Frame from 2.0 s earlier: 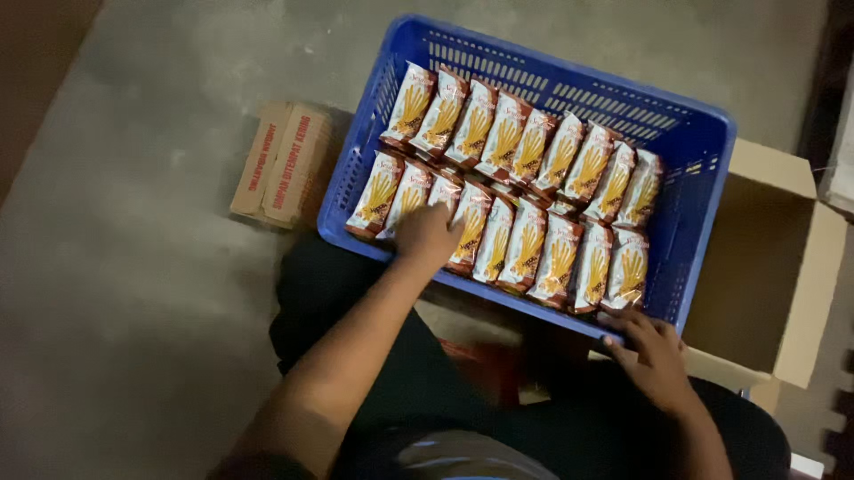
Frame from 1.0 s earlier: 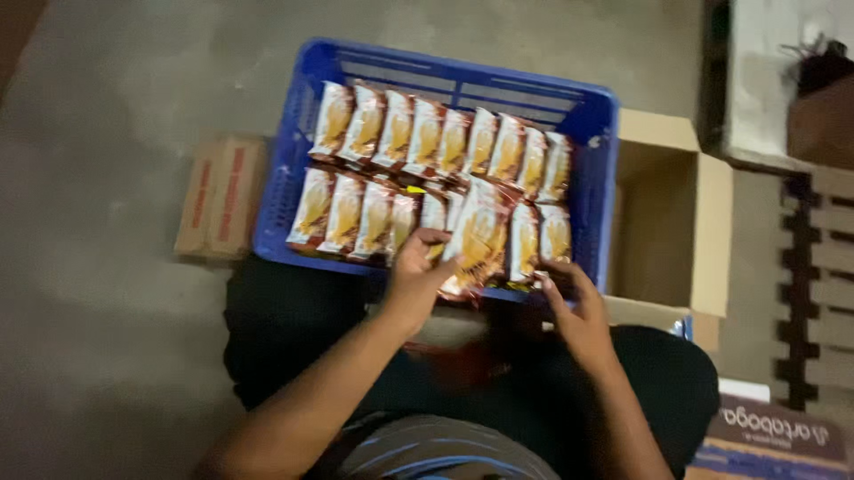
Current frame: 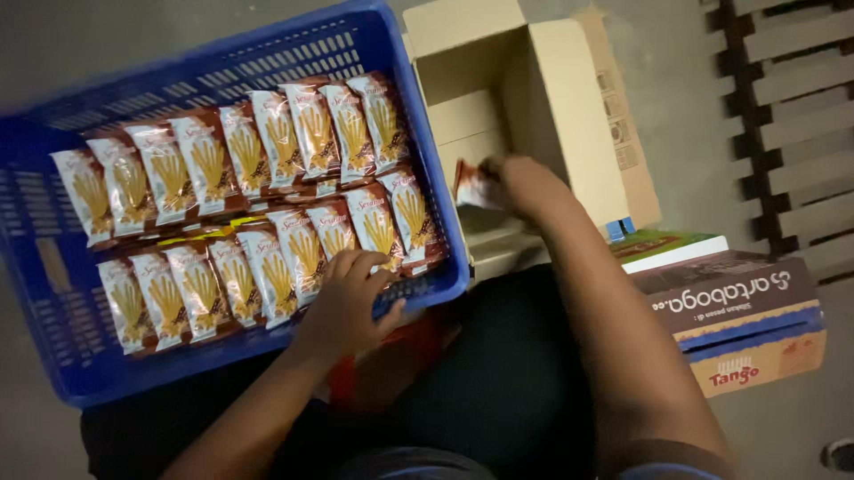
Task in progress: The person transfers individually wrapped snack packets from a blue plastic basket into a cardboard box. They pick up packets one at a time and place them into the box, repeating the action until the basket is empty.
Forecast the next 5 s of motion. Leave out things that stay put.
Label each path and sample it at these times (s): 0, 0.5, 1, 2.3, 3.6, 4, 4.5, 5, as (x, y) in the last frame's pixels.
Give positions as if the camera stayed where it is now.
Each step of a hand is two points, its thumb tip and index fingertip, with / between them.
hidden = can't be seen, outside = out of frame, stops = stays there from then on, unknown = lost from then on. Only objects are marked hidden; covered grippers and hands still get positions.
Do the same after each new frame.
white and brown snack packet: (480, 188) (475, 230) (474, 233) hidden hidden hidden (491, 227) (491, 227)
white and brown snack packet: (271, 273) (271, 273) (271, 273) (271, 273) (227, 272) (301, 304) (519, 277) (493, 189)
left hand: (400, 304)/(393, 284) (401, 298)/(394, 281) (402, 298)/(394, 280) (363, 309)/(362, 320) (199, 315)/(205, 327) (261, 366)/(252, 357) (381, 358)/(374, 323) (388, 323)/(372, 303)
right hand: (485, 193)/(481, 179) (476, 234)/(468, 223) (491, 237)/(464, 224) (436, 276)/(444, 233) (453, 265)/(453, 234) (384, 302)/(381, 263) (536, 303)/(545, 269) (523, 188)/(519, 172)

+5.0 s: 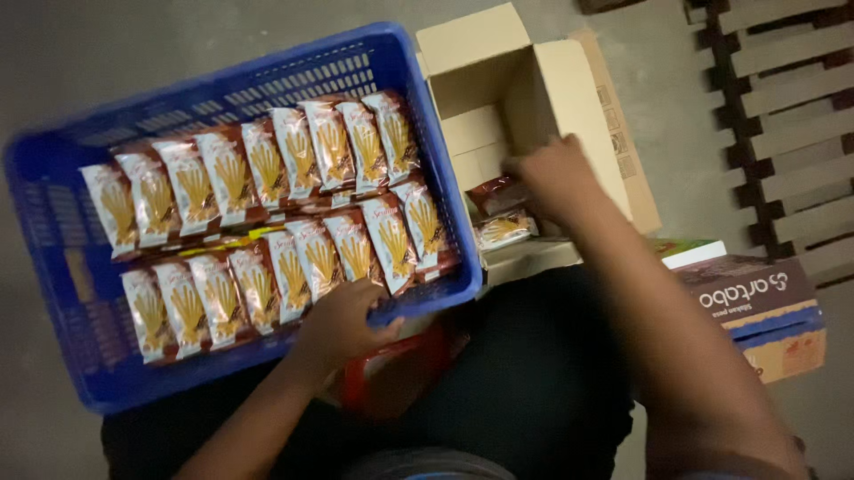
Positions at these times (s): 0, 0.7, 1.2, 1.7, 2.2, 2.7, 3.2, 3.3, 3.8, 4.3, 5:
white and brown snack packet: (499, 196) (479, 212) (477, 209) (477, 206) (485, 206) stops
white and brown snack packet: (288, 273) (288, 273) (288, 273) (288, 273) (288, 273) (288, 273) (288, 273) (288, 273) (288, 273) (277, 260) (323, 344)
left hand: (402, 323)/(386, 306) (396, 320)/(389, 297) (398, 321)/(390, 300) (396, 323)/(389, 300) (398, 322)/(387, 300) (399, 317)/(384, 305) (371, 324)/(356, 325) (343, 313)/(342, 324) (246, 312)/(252, 311) (300, 283)/(297, 285) (304, 389)/(281, 362)
right hand: (527, 194)/(524, 180) (491, 206)/(475, 202) (469, 225)/(479, 188) (485, 203)/(474, 190) (500, 208)/(480, 206) (494, 220)/(493, 202) (459, 227)/(473, 214) (461, 225)/(474, 215) (460, 226)/(471, 226) (449, 230)/(461, 226) (387, 322)/(385, 280)

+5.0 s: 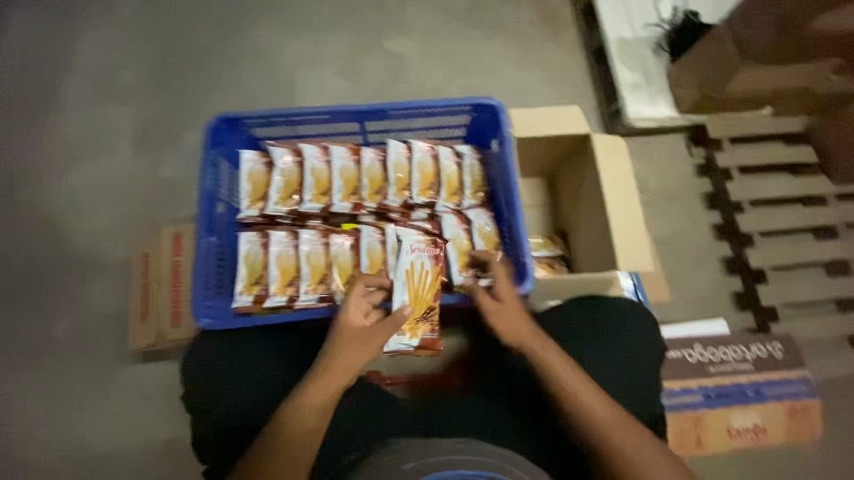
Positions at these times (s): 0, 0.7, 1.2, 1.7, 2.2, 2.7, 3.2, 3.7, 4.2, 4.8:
white and brown snack packet: (418, 289) (597, 285) (542, 214) (520, 224) (515, 227) (513, 226) (532, 219) stops
white and brown snack packet: (396, 254) (396, 254) (396, 254) (396, 254) (396, 254) (396, 254) (396, 254) (396, 254) (391, 245) (411, 245)
left hand: (411, 305)/(392, 288) (484, 317)/(483, 286) (475, 314)/(479, 289) (479, 297)/(478, 284) (477, 300)/(477, 286) (476, 298)/(477, 282) (475, 294)/(468, 281) (419, 272)/(423, 268) (417, 248)/(405, 264) (396, 255)/(369, 239)
right hand: (470, 281)/(474, 250) (610, 295)/(621, 274) (569, 210)/(555, 205) (536, 220)/(517, 217) (528, 237)/(521, 219) (503, 231)/(514, 215) (523, 236)/(526, 224) (515, 244)/(522, 236) stops

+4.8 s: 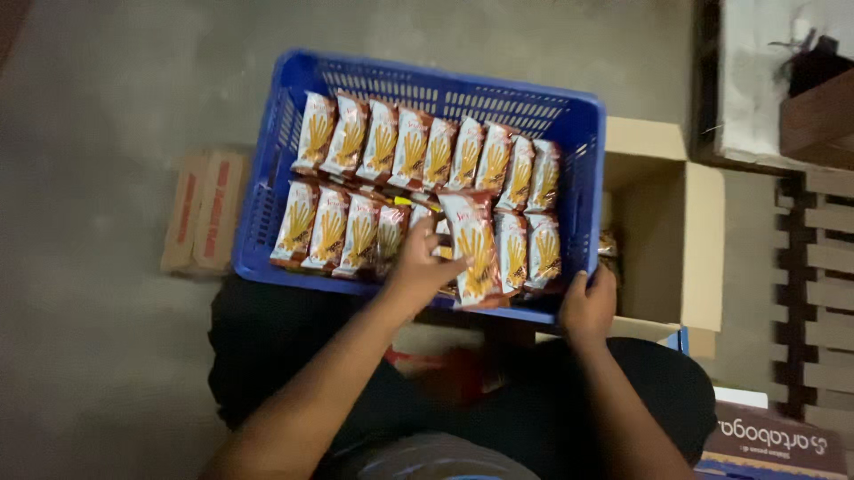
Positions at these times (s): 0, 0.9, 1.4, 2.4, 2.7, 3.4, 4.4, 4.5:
white and brown snack packet: (474, 248) (660, 354) (610, 207) (588, 221) (588, 220) (611, 207) stops
left hand: (461, 261)/(433, 233) (529, 345)/(533, 307) (522, 330)/(524, 309) (522, 328)/(529, 302) (519, 330)/(525, 304) (527, 330)/(516, 301) (351, 237)/(338, 249) (353, 244)/(340, 247)
right hand: (585, 273)/(589, 267) (685, 354)/(694, 336) (618, 222)/(629, 197) (566, 209)/(613, 197) (566, 213)/(610, 207) (598, 234)/(593, 226) (580, 269)/(587, 266) (582, 269)/(589, 264)

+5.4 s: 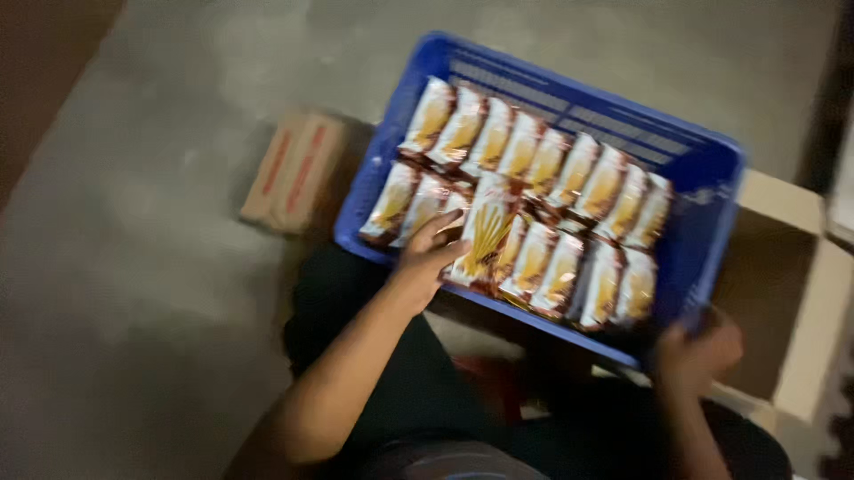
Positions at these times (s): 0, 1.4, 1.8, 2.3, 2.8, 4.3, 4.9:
white and brown snack packet: (484, 231) (735, 259) (696, 245) (702, 242) (700, 243) (717, 255) (717, 255)
left hand: (466, 244)/(461, 214) (587, 355)/(590, 331) (579, 355)/(588, 329) (570, 359)/(576, 330) (575, 358)/(583, 330) stops
right hand: (693, 318)/(709, 308) (737, 268)/(727, 237) (707, 252)/(693, 232) (695, 243)/(706, 235) (687, 239)/(722, 237) (658, 281)/(685, 256) (654, 330)/(674, 286)

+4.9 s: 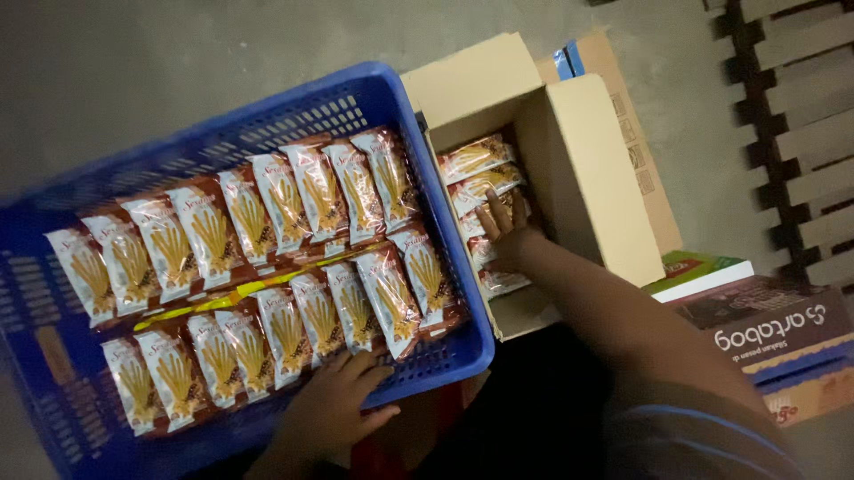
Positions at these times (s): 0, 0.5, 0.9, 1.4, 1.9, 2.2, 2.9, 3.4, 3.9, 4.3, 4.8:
white and brown snack packet: (352, 307) (352, 307) (352, 307) (352, 307) (352, 307) (352, 307) (350, 300) (360, 280) (399, 349) (452, 370) (531, 242)
left hand: (396, 411)/(392, 370) (397, 409)/(396, 367) (397, 410)/(394, 368) (395, 405)/(392, 367) (390, 421)/(371, 390) (363, 434)/(352, 429) (375, 338)/(375, 356) (347, 345)/(343, 341) (367, 460)/(333, 388) (430, 468)/(412, 395) (398, 388)/(391, 375)
right hand: (488, 268)/(480, 208) (518, 262)/(491, 236) (495, 279)/(493, 248) (518, 256)/(507, 253) (474, 323)/(474, 293) (473, 302)/(484, 269) (479, 306)/(479, 278) (472, 315)/(468, 282) (449, 415)/(434, 353) (450, 463)/(463, 395) (546, 286)/(549, 258)

